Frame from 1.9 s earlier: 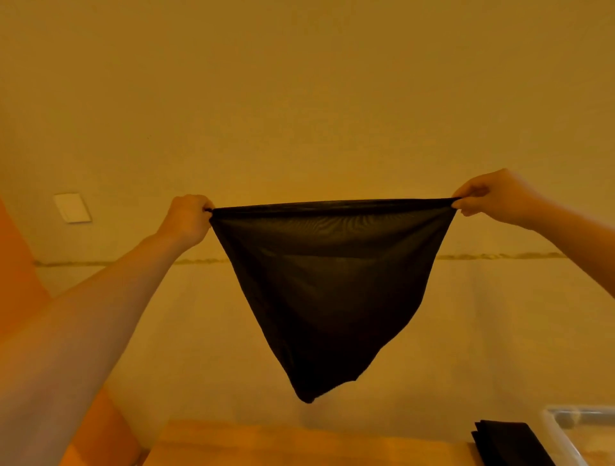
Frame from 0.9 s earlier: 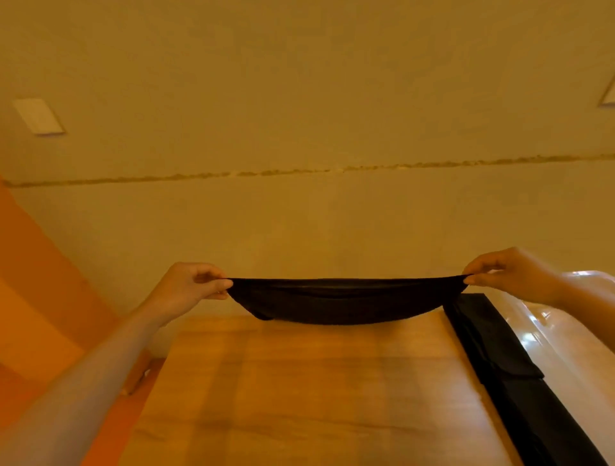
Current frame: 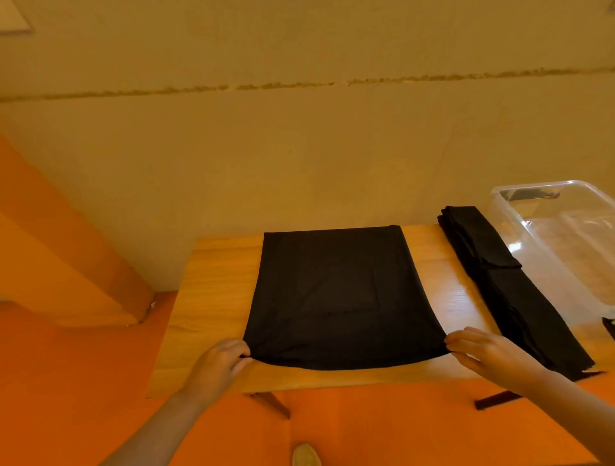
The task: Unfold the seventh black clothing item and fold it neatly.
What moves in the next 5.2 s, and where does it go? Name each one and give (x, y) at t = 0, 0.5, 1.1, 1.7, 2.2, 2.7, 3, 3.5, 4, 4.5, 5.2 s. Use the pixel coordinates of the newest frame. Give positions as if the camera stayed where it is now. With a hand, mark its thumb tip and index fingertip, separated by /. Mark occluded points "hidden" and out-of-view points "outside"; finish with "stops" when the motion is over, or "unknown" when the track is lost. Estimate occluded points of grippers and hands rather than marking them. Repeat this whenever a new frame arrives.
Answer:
black sleeveless top: (338, 301) (342, 320) (345, 318) (341, 282) (339, 284) (338, 285) (340, 290) (349, 311) (354, 320) (355, 329) (355, 329)
left hand: (248, 371)/(249, 362) (253, 412)/(254, 411) (249, 398)/(254, 394) (249, 256)/(250, 255) (266, 224)/(265, 228) (304, 263)/(296, 249) (298, 280)/(286, 265) (313, 334)/(296, 312) (320, 323)/(304, 305) (308, 284)/(292, 270) (301, 233)/(293, 225)
right hand: (453, 345)/(445, 354) (476, 403)/(466, 393) (488, 389)/(479, 378) (450, 247)/(445, 245) (405, 220)/(406, 224) (377, 254)/(377, 239) (386, 272)/(387, 256) (412, 320)/(412, 298) (412, 318)/(410, 296) (401, 285)/(405, 266) (371, 258)/(374, 241)

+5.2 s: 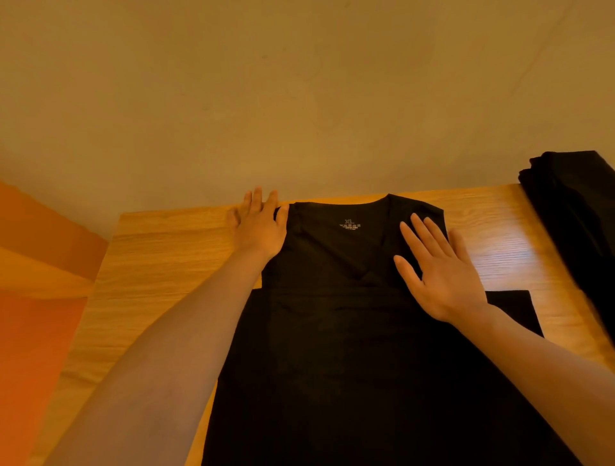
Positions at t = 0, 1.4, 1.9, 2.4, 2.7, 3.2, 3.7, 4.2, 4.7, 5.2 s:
black sleeveless top: (360, 351) (360, 351) (360, 351) (360, 351) (360, 351) (373, 370) (380, 381) (372, 340) stops
left hand: (283, 205)/(272, 189) (300, 230)/(286, 202) (242, 307)/(242, 296) (257, 309)/(243, 276) (300, 369)/(291, 321) (232, 349)/(229, 336) (200, 304)/(197, 302) (234, 227)/(232, 229) (331, 271)/(316, 228) (351, 317)/(335, 263)
right hand: (401, 255)/(407, 219) (415, 235)/(419, 205) (511, 305)/(508, 290) (500, 303)/(506, 263) (462, 353)/(450, 307) (539, 344)/(539, 328) (595, 288)/(590, 276) (502, 210)/(503, 207) (422, 250)/(430, 213) (395, 305)/(390, 260)

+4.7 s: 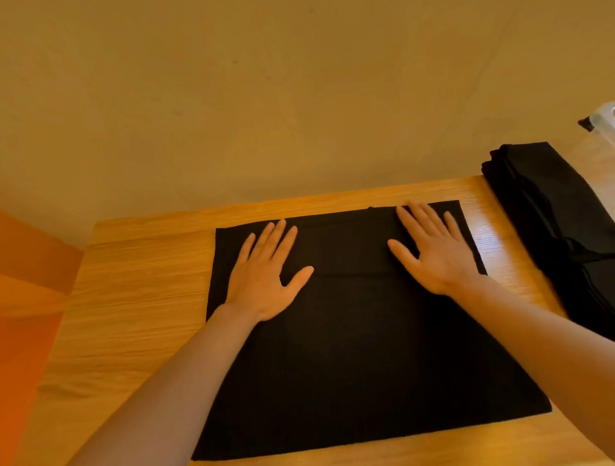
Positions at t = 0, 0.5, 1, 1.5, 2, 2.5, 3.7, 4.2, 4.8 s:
black sleeveless top: (354, 329) (354, 329) (354, 329) (354, 329) (358, 329) (356, 336) (356, 364) (370, 401) (380, 384)
left hand: (309, 266)/(293, 226) (329, 308)/(311, 257) (291, 414)/(269, 356) outside/(252, 417) outside/(196, 462) outside outside outside outside/(167, 454)
right hand: (394, 240)/(401, 205) (370, 293)/(363, 251) (457, 397)/(447, 340) (490, 464)/(477, 396) (546, 463)/(544, 419) (563, 453)/(562, 421) outside/(515, 435) outside outside

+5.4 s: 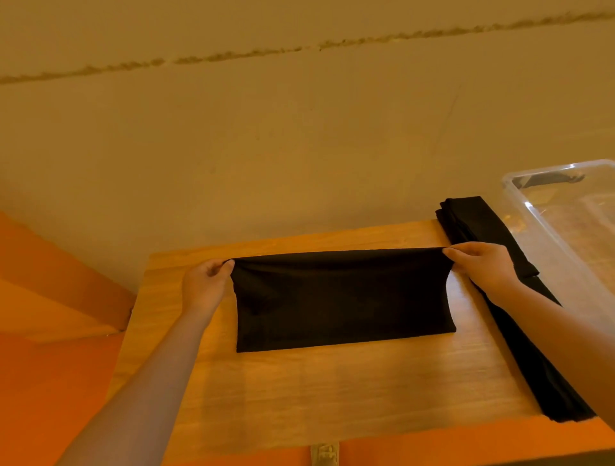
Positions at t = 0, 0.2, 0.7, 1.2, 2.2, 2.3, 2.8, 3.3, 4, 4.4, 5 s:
black sleeveless top: (344, 298) (343, 293) (340, 297) (337, 298) (335, 298) (337, 299) (350, 245) (341, 186) (310, 150) (320, 241) (331, 330)
left hand: (230, 259)/(229, 260) (246, 249)/(244, 249) (343, 279)/(340, 272) (339, 291)/(342, 284) (332, 267)/(325, 264) (328, 262)/(328, 262) (320, 192)/(328, 196) (282, 105)/(289, 110) (242, 88)/(242, 94) (263, 262)/(270, 250) (287, 418)/(292, 400)
right hand: (447, 250)/(447, 248) (430, 239)/(429, 237) (352, 269)/(352, 271) (347, 289)/(342, 283) (337, 305)/(333, 295) (333, 304)/(330, 295) (414, 251)/(420, 251) (446, 138)/(443, 129) (391, 78)/(385, 78) (382, 244)/(374, 235) (405, 396)/(395, 384)

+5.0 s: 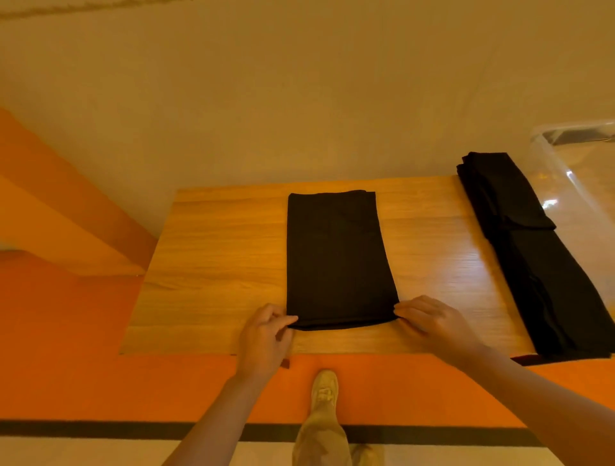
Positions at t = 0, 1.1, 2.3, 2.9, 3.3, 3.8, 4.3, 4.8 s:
black sleeveless top: (338, 261) (339, 282) (339, 282) (344, 296) (345, 299) (346, 280) (344, 271) (344, 271)
left hand: (291, 332)/(296, 318) (318, 242)/(309, 220) (284, 362)/(311, 333) (290, 373)/(303, 355) (291, 340)/(295, 331) (298, 270)/(298, 272) (337, 292)/(336, 274) (330, 305)/(316, 272)
right hand: (401, 321)/(393, 313) (347, 235)/(356, 211) (387, 359)/(379, 327) (405, 372)/(391, 353) (412, 351)/(406, 341) (400, 278)/(399, 277) (362, 295)/(366, 271) (363, 303)/(381, 271)

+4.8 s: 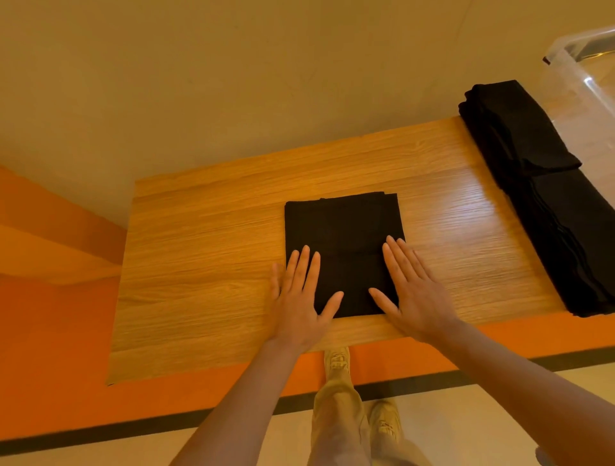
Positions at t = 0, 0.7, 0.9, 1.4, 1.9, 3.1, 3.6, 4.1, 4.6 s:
black sleeveless top: (346, 254) (351, 258) (352, 258) (352, 244) (351, 275) (355, 275) (350, 278) (380, 246) (563, 211)
left hand: (336, 292)/(314, 256) (300, 196)/(297, 191) (299, 200)/(294, 202) (293, 192)/(293, 190) (283, 277)/(288, 270) (337, 279)/(326, 245) (311, 257)/(302, 229) (335, 211)/(329, 207) (535, 129)/(540, 111)
right hand: (372, 286)/(387, 245) (379, 200)/(371, 186) (380, 195)/(380, 191) (387, 184)/(390, 179) (411, 271)/(407, 267) (374, 275)/(383, 241) (386, 257)/(392, 232) (428, 240)/(432, 240) outside

